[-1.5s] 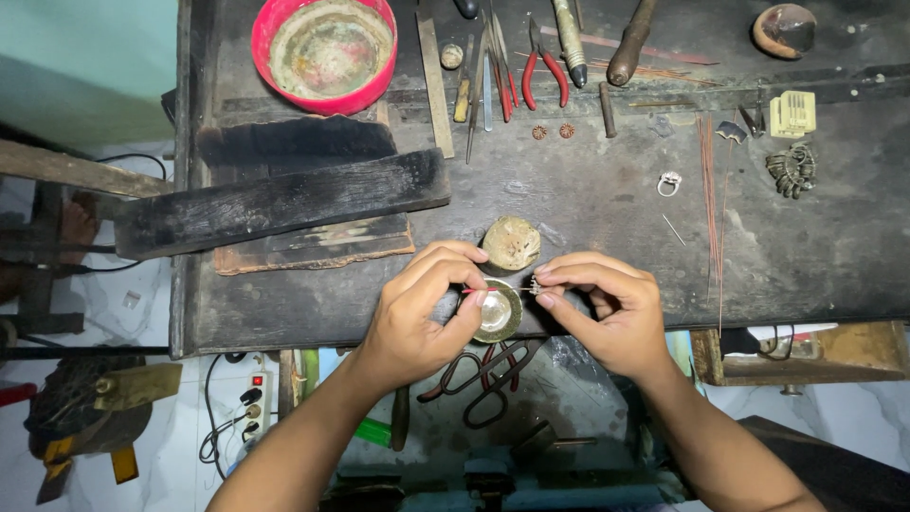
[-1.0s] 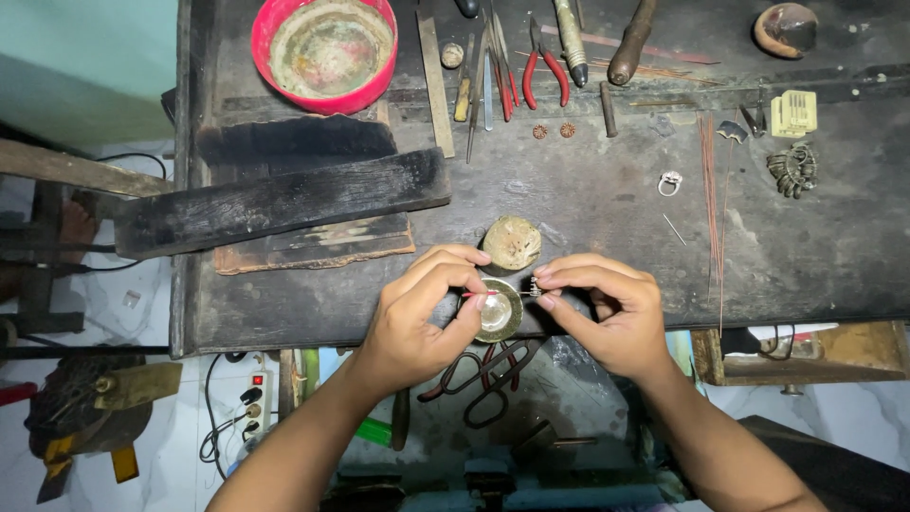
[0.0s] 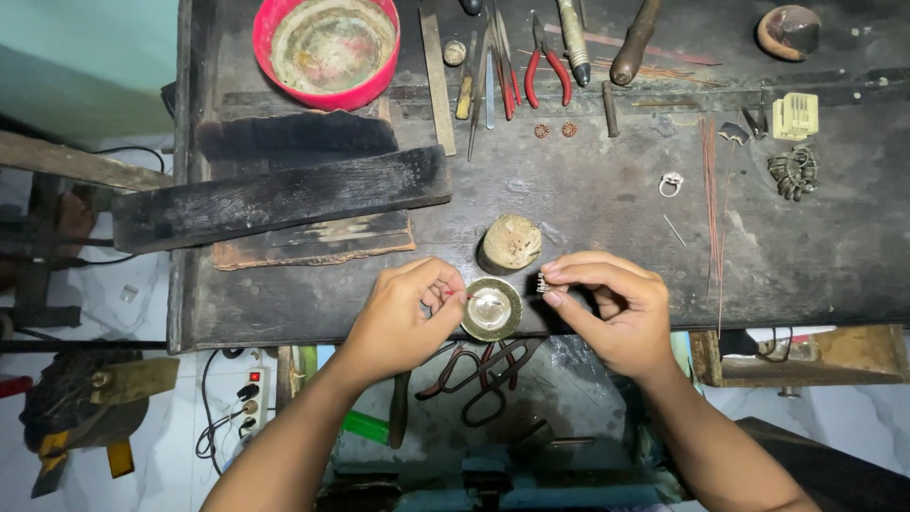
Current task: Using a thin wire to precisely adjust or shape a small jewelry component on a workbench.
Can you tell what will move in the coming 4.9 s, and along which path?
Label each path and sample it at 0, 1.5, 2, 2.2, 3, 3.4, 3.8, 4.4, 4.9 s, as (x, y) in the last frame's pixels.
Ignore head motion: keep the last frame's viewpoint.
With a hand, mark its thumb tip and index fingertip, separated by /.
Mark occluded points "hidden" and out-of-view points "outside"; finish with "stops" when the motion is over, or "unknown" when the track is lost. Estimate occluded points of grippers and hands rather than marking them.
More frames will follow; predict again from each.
thin wire pick with red handle: (471, 300) (474, 301) (483, 283) (484, 284) stops
left hand: (462, 298)/(458, 299) (466, 302)/(466, 302) (477, 279)/(477, 282) (479, 281)/(479, 284) stops

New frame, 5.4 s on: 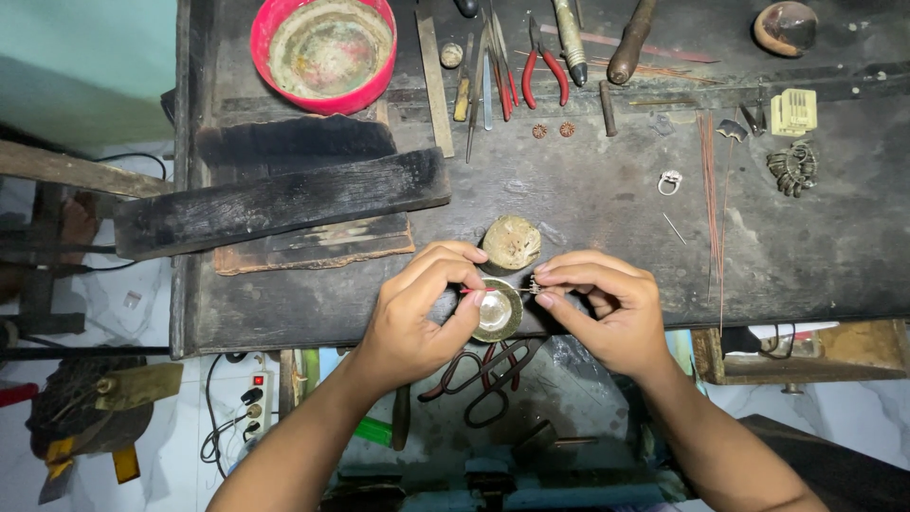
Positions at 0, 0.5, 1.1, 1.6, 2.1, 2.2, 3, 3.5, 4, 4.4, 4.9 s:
thin wire pick with red handle: (489, 290) (489, 290) (487, 290) (490, 291) (491, 291) (491, 292) (475, 301) (475, 300) (475, 302) (474, 301) (483, 282)
left hand: (480, 287)/(480, 290) (482, 289)/(482, 291) (479, 287)/(479, 290) (479, 289)/(480, 291) (480, 288)/(481, 291) (480, 287)/(481, 290) (463, 298)/(461, 299) (466, 298)/(462, 298) (468, 300)/(464, 301) (467, 299)/(466, 299) (479, 279)/(479, 279)

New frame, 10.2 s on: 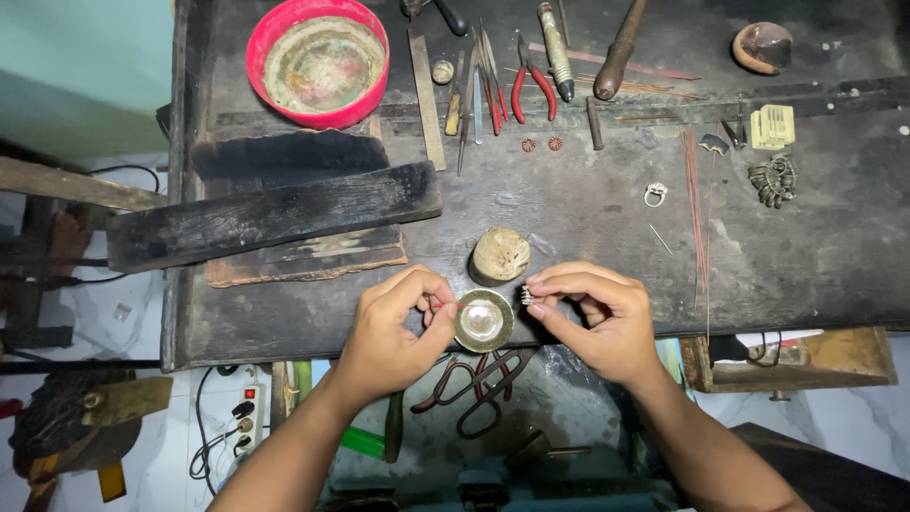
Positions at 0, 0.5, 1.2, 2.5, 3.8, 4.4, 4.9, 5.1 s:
thin wire pick with red handle: (458, 304) (464, 307) (467, 308) (476, 294) (480, 295) stops
left hand: (455, 304)/(450, 310) (456, 306)/(452, 307) (460, 310)/(457, 313) (470, 290)/(471, 293) (474, 295)/(474, 295) stops

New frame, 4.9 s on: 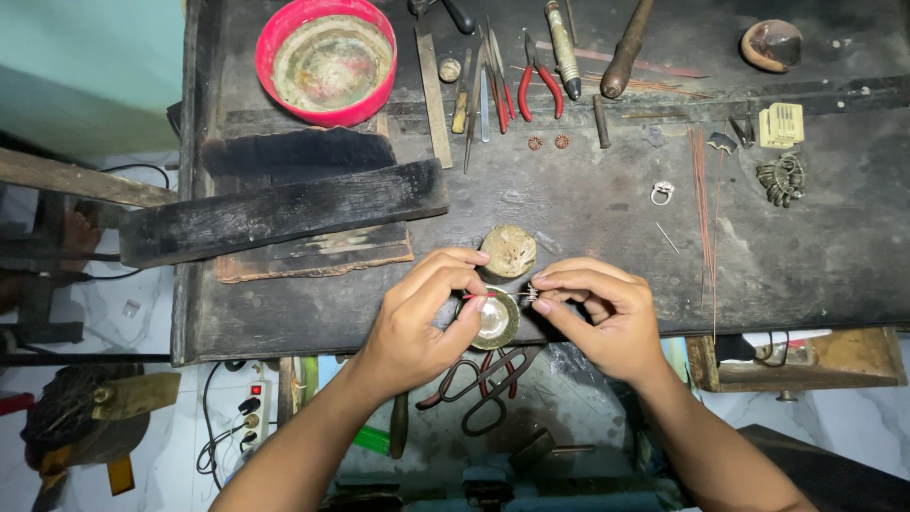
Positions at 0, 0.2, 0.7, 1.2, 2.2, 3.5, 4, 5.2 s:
thin wire pick with red handle: (489, 294) (489, 295) (489, 296) (460, 298) (470, 304) (473, 311) (485, 291) (488, 291)
left hand: (482, 293)/(482, 293) (482, 294)/(482, 294) (479, 297)/(479, 296) (456, 298)/(455, 298) (461, 303)/(459, 305) (464, 311)/(465, 313) (480, 292)/(480, 293) (480, 292)/(480, 292)

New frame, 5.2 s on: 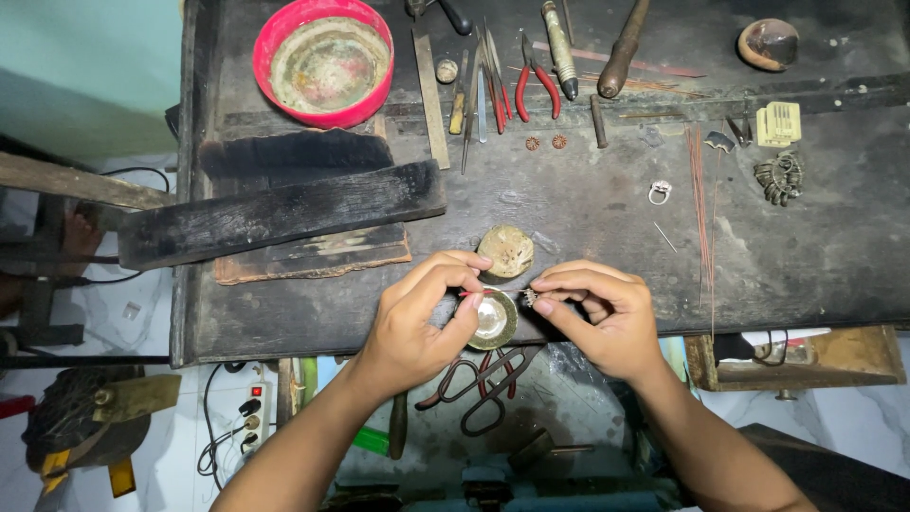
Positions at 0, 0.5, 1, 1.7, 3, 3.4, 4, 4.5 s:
thin wire pick with red handle: (485, 292) (486, 293) (488, 294) (484, 297) (464, 305) (466, 304) (468, 307) (472, 311)
left hand: (477, 292)/(477, 292) (478, 292)/(478, 292) (480, 292)/(480, 295) (477, 295)/(475, 297) (462, 298)/(459, 303) (461, 303)/(459, 306) (464, 306)/(458, 311) (469, 310)/(461, 315)

